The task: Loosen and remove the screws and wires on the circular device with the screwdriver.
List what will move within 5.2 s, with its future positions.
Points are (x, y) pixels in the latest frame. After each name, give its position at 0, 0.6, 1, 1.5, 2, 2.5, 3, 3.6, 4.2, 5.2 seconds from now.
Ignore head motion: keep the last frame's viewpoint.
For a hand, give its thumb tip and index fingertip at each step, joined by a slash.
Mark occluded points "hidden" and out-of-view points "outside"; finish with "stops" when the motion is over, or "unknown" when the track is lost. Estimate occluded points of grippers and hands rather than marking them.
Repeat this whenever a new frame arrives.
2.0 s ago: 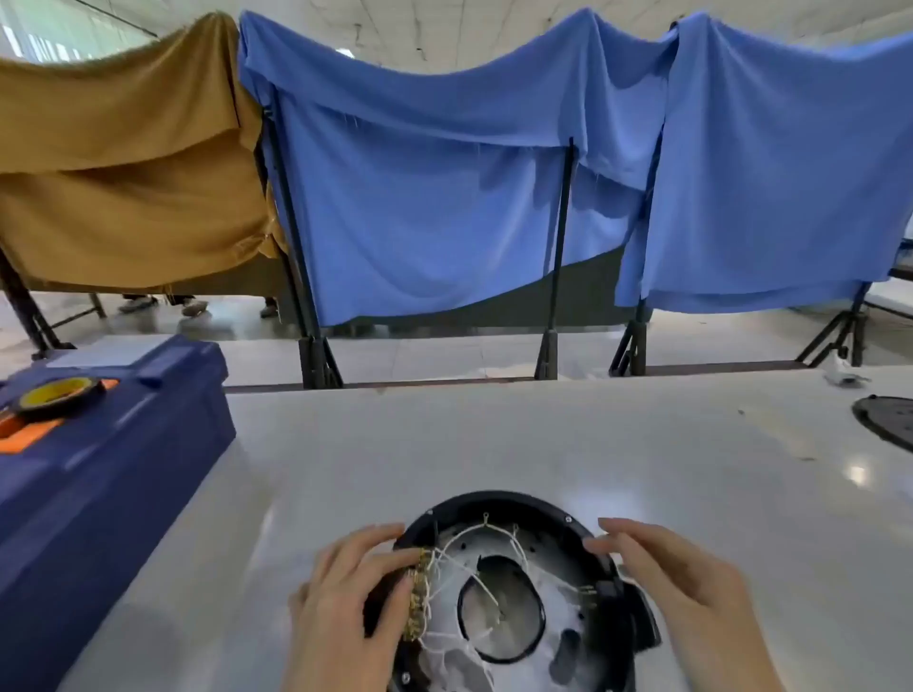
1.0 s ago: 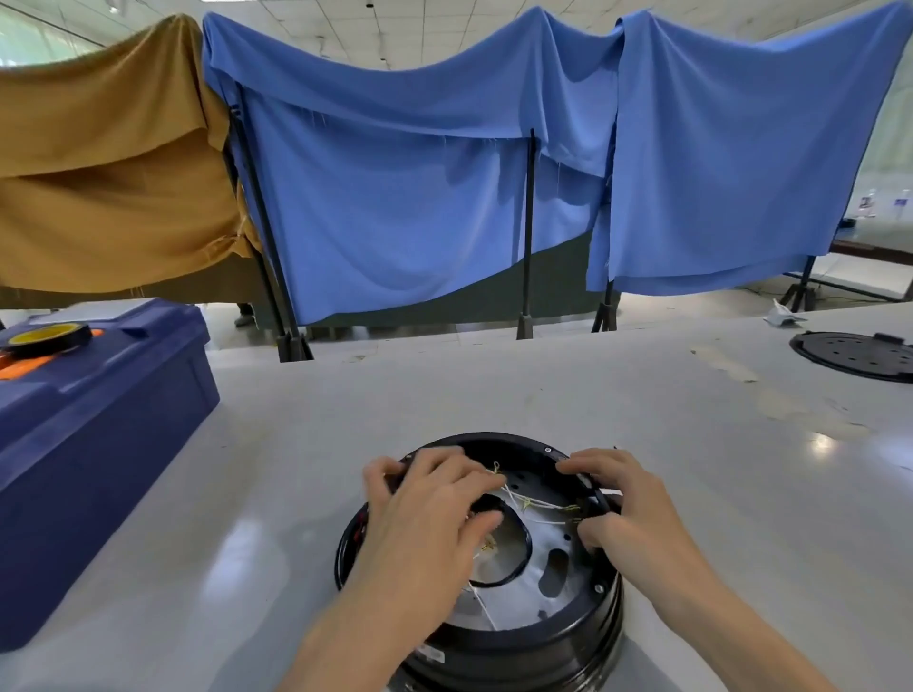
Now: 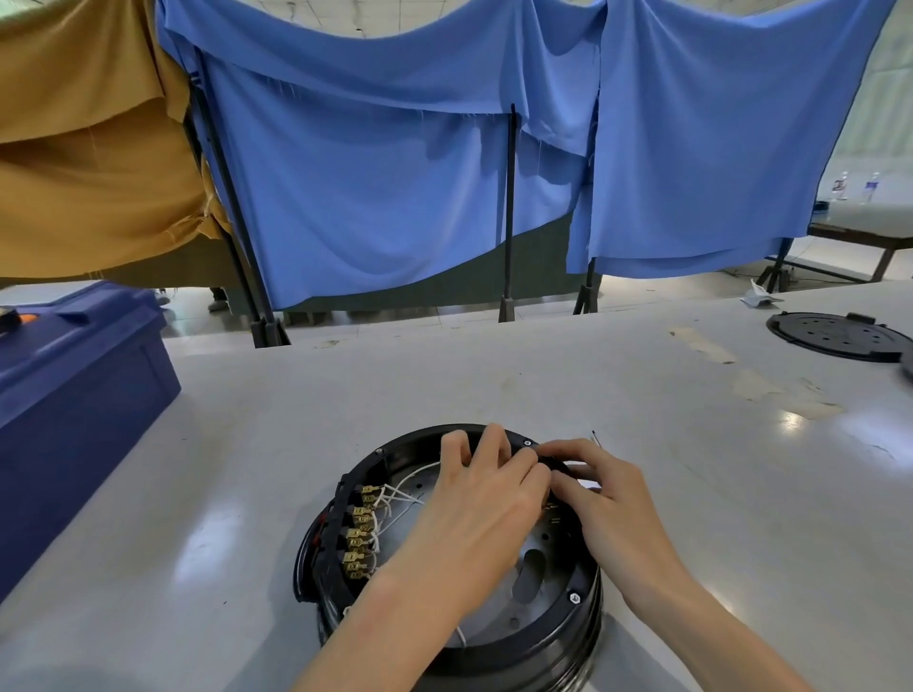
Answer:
left hand: (507, 558)/(523, 532) (526, 491)/(534, 489) (516, 535)/(533, 533) (525, 525)/(533, 519) (524, 496)/(528, 495) (542, 533)/(541, 513) (540, 513)/(543, 514) (551, 494)/(543, 500) (551, 490)/(544, 502) (527, 509)/(535, 510)

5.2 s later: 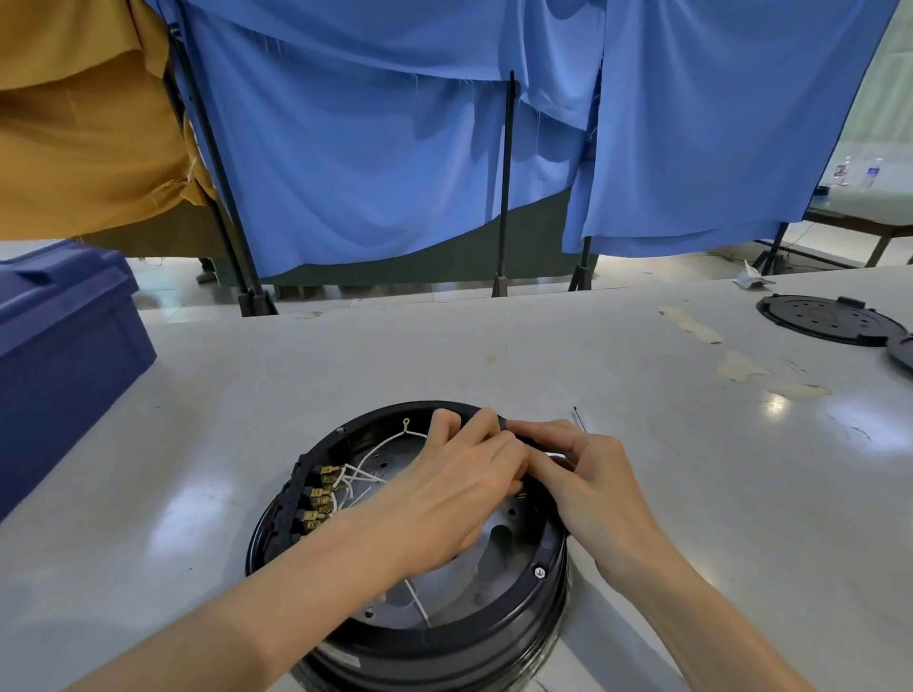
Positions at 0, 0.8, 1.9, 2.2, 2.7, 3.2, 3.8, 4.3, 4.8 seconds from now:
teal-handled screwdriver: hidden hidden (599, 455) (597, 455) (611, 459) (608, 557) (559, 562) (552, 558) (608, 582)
left hand: (499, 481)/(507, 482) (507, 485)/(500, 486) (508, 466)/(499, 476) (513, 460)/(503, 461) (517, 461)/(507, 469) (520, 467)/(511, 472) (520, 468)/(511, 469) (516, 468)/(509, 472) (513, 460)/(508, 468)
right hand: (521, 450)/(501, 424) (522, 452)/(497, 425) (574, 455)/(605, 450) (594, 454)/(593, 457) (578, 441)/(569, 428) (595, 552)/(578, 563) (563, 570)/(550, 558) (550, 561)/(539, 550) (579, 555)/(568, 542)

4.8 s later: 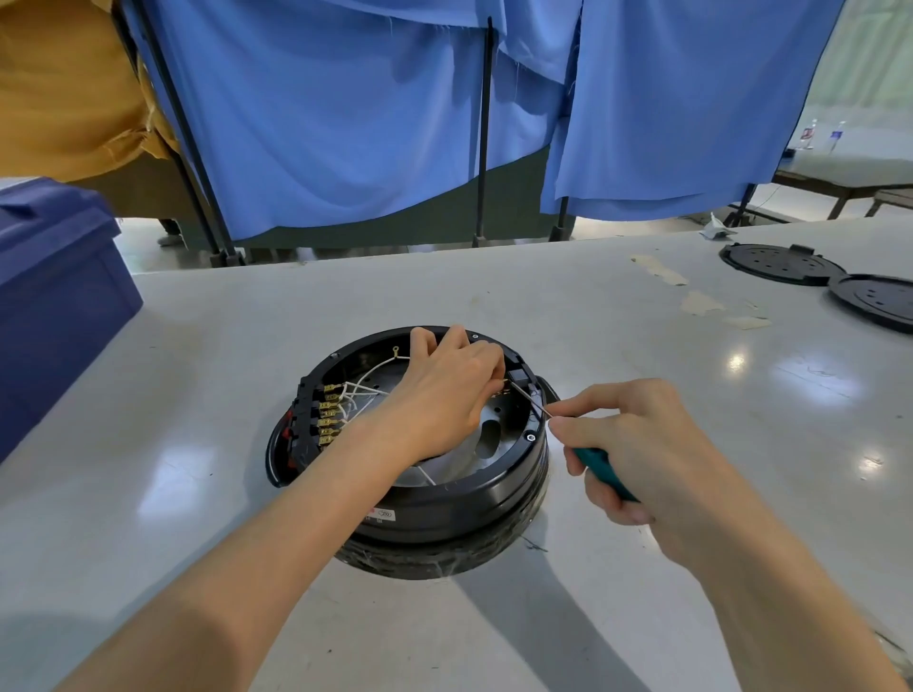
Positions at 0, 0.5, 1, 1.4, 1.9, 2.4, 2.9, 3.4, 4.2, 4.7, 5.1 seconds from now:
round black device housing: (414, 448) (414, 448) (413, 451) (417, 453) (440, 456) (437, 456) (435, 457) stops
teal-handled screwdriver: (582, 449) (602, 366) (547, 363) (544, 363) (536, 353) (533, 348) (536, 349) stops
left hand: (501, 368)/(497, 375) (494, 371)/(490, 369) (474, 378)/(483, 377) (504, 372)/(503, 370) (502, 394)/(473, 383) (483, 365)/(482, 368) (480, 369)/(483, 376) (487, 366)/(488, 375) (469, 386)/(497, 390) (492, 382)/(494, 386) (481, 384)/(482, 394)
right hand: (558, 431)/(549, 421) (549, 368)/(566, 369) (514, 396)/(517, 373) (523, 398)/(520, 379) (527, 386)/(515, 374) (525, 380)/(510, 366) stops

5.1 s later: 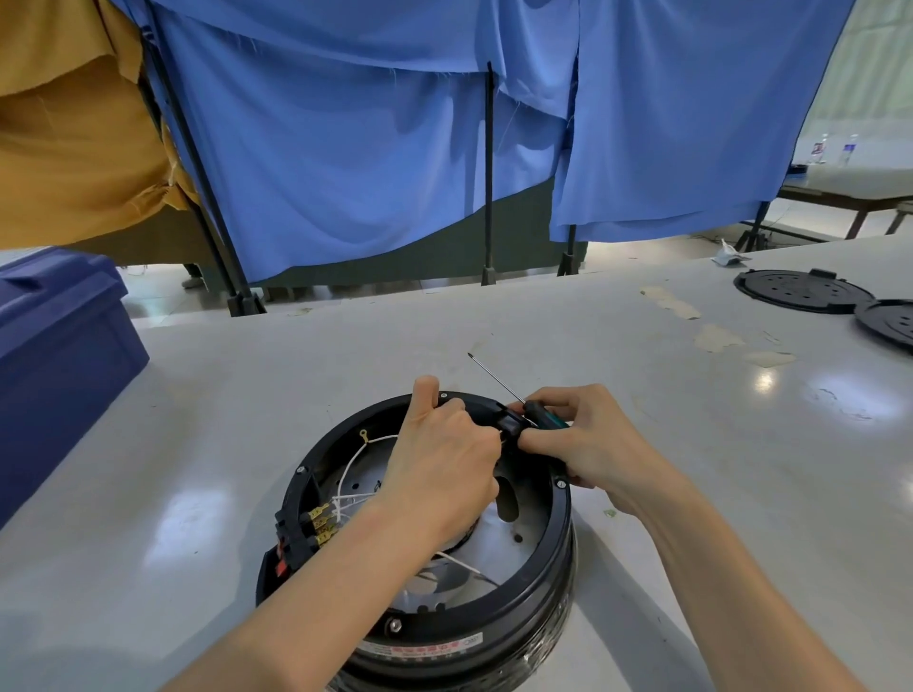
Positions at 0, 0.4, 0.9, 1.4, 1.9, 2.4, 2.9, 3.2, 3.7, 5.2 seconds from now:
round black device housing: (425, 537) (440, 522) (410, 523) (401, 532) (399, 532) (399, 536) (400, 538) (401, 539) (401, 542) (405, 551)
teal-handled screwdriver: (538, 414) (544, 406) (543, 387) (517, 391) (553, 369) (540, 427) (548, 445) stops
bunch of white wires with brass terminals: (342, 507) (342, 507) (342, 507) (342, 507) (342, 507) (342, 507) (342, 507) (342, 507) (342, 507) (330, 522)
left hand: (476, 449)/(476, 464) (415, 452)/(432, 467) (464, 413)/(476, 432) (421, 366)/(434, 391) (381, 443)/(393, 460) (385, 454)/(378, 466) (387, 456)/(382, 467) (388, 456)/(392, 434) (334, 420)/(345, 407) (327, 458)/(357, 414)
right hand: (521, 436)/(510, 429) (530, 428)/(520, 421) (506, 387)/(519, 404) (472, 400)/(482, 391) (518, 375)/(524, 357) (542, 428)/(536, 446) (543, 389)/(534, 402) (362, 460)/(382, 439) (355, 471)/(340, 482) (372, 469)/(365, 476)

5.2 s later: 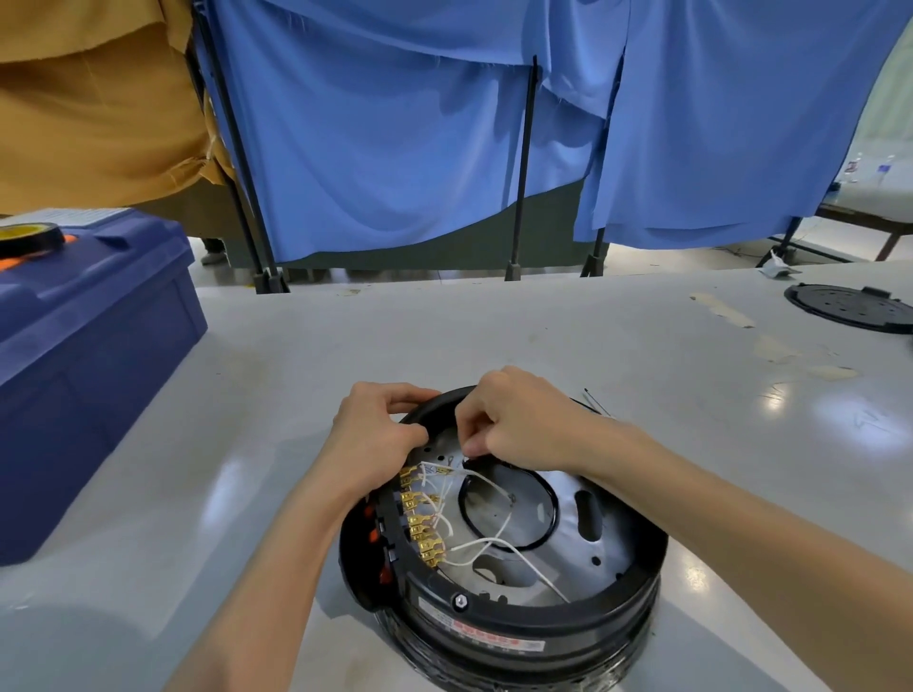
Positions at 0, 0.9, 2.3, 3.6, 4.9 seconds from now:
round black device housing: (506, 531) (507, 534) (506, 538) (522, 533) (524, 515)
bunch of white wires with brass terminals: (435, 497) (447, 495) (438, 521) (584, 452) (623, 388)
left hand: (416, 435)/(446, 395) (469, 466)/(455, 465) (468, 468)/(438, 384) (481, 471)/(449, 377) (507, 439)/(498, 365)
right hand: (464, 449)/(464, 455) (455, 486)/(475, 511) (430, 530)/(465, 534) (545, 454)/(564, 480) (635, 378)/(633, 390)

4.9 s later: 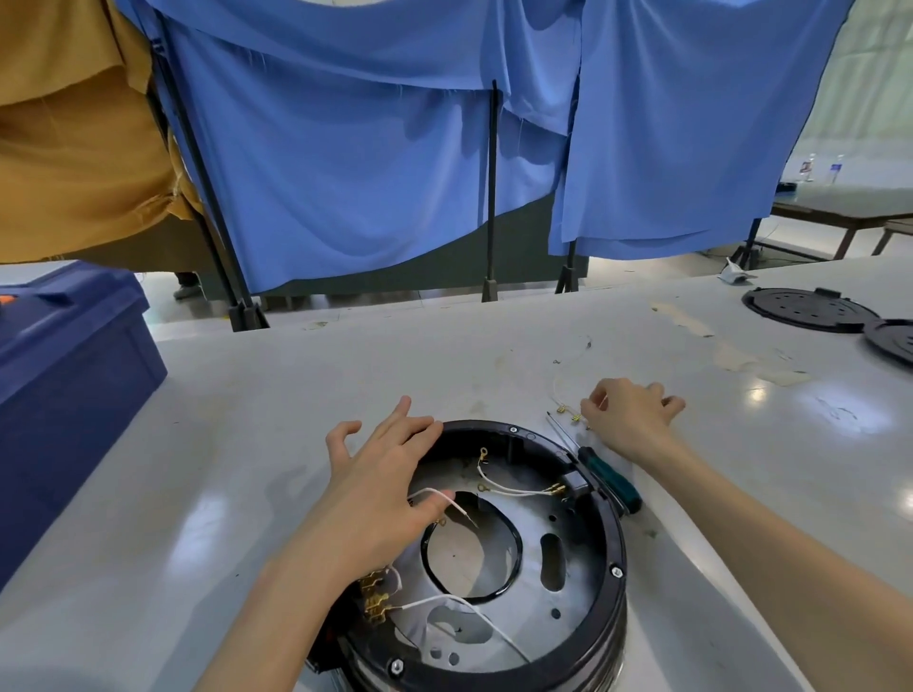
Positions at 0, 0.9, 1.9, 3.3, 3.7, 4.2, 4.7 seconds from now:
round black device housing: (474, 559) (469, 576) (468, 578) (466, 585) (464, 589) (425, 564) (417, 557)
teal-handled screwdriver: (593, 462) hidden hidden (587, 455) (601, 412) (614, 389) (600, 454)
bunch of white wires with brass terminals: (573, 415) (622, 435) stops
left hand: (459, 478)/(448, 401) (570, 495)/(560, 474) (539, 479)/(542, 480) (552, 480)/(555, 485) (562, 481)/(556, 488) (505, 446)/(505, 453) (495, 440)/(496, 452)
right hand: (595, 399)/(594, 411) (532, 430)/(510, 430) (535, 430)/(516, 429) (573, 461)/(603, 457) (598, 422)/(598, 417) (616, 392)/(616, 378) (594, 453)/(620, 465)

